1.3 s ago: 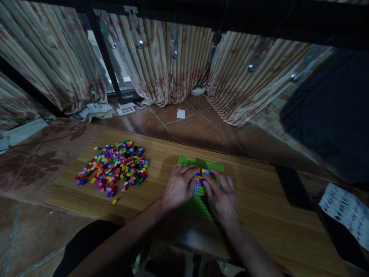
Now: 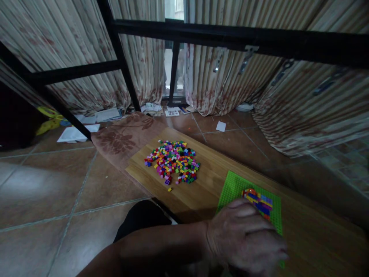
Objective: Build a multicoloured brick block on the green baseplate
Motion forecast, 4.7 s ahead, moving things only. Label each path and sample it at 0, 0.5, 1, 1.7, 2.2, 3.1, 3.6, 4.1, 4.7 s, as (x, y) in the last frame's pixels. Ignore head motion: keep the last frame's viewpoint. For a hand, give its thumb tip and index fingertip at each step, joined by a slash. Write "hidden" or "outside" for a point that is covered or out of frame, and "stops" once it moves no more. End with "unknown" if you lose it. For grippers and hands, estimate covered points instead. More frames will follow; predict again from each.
magenta brick: hidden hidden hidden hidden hidden hidden (239, 217) (273, 229) (267, 218)
left hand: (288, 262)/(281, 247) (269, 243)/(265, 230) (249, 216)/(248, 209) (230, 192)/(234, 193) (227, 189)/(231, 193) (214, 174)/(221, 178) (238, 206)/(248, 206) (277, 233)/(281, 237) (272, 221)/(268, 218)

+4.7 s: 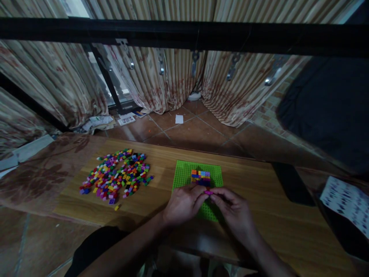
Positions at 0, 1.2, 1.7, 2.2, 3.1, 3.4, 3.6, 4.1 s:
magenta brick: (208, 192) (207, 181) stops
left hand: (206, 196)/(207, 193) (200, 192)/(207, 181) (199, 192)/(206, 182) (199, 190)/(205, 180) (198, 191)/(205, 179) (193, 182)/(196, 173) (202, 199)/(204, 195) (215, 247)/(208, 233)
right hand: (212, 196)/(209, 193) (210, 185)/(208, 180) (211, 182)/(210, 180) (210, 179)/(208, 179) (212, 177)/(209, 182) (229, 173)/(224, 177) (234, 177)/(230, 179) (152, 203)/(152, 199)

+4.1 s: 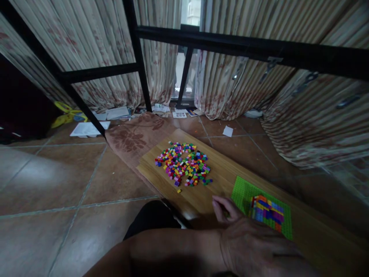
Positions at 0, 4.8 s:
left hand: outside (244, 184)/(245, 194)
right hand: (216, 203)/(214, 199) (225, 211)/(223, 207)

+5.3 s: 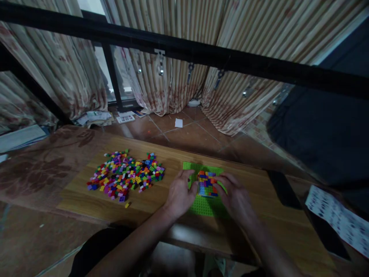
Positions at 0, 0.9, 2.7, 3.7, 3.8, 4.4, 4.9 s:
left hand: (195, 182)/(196, 174) (201, 176)/(198, 167) (197, 170)/(200, 167) (163, 198)/(163, 186) (154, 202)/(155, 191) (129, 198)/(131, 193) (132, 189)/(135, 188)
right hand: (216, 184)/(213, 181) (226, 179)/(224, 174) (224, 185)/(219, 175) (204, 212)/(206, 199) (195, 214)/(197, 201) (166, 177)/(164, 171) (165, 179)/(161, 174)

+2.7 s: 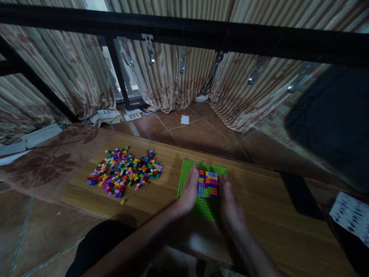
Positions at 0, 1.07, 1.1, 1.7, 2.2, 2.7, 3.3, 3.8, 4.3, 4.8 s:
small pink brick: hidden hidden hidden hidden hidden (161, 183) (191, 209) (237, 186) (239, 189) (237, 191)
left hand: (195, 169)/(200, 166) (155, 197)/(157, 185) (146, 201)/(149, 189) (125, 194)/(129, 190) (129, 186)/(133, 185) (141, 185)/(146, 179) (188, 208)/(192, 210) (197, 184)/(200, 181) (203, 184)/(203, 181) (201, 182)/(204, 178)
right hand: (225, 186)/(221, 175) (198, 215)/(203, 200) (188, 217)/(192, 202) (164, 175)/(162, 169) (163, 177)/(159, 172) (160, 184)/(160, 179) (192, 209)/(194, 193) (240, 183)/(236, 180) (245, 187)/(238, 183) (244, 189)/(236, 185)

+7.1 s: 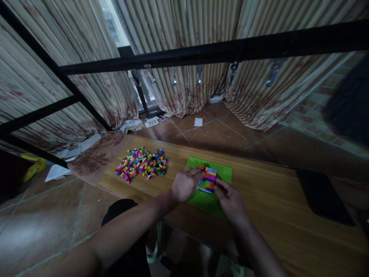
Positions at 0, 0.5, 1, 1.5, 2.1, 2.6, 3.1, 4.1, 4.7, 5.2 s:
left hand: (200, 180)/(205, 175) (197, 175)/(202, 173) (202, 172)/(201, 167) (204, 173)/(203, 169) (205, 173)/(203, 170) (205, 172)/(203, 169) (205, 172)/(204, 172) (163, 154)/(166, 158) (118, 147)/(123, 147) (127, 147)/(132, 147)
right hand: (214, 185)/(212, 179) (219, 181)/(218, 176) (219, 181)/(216, 176) (216, 183)/(214, 177) (215, 183)/(212, 176) (215, 184)/(213, 176) (215, 184)/(213, 176) (210, 189)/(210, 184) (163, 175)/(166, 171) (168, 173)/(167, 169)

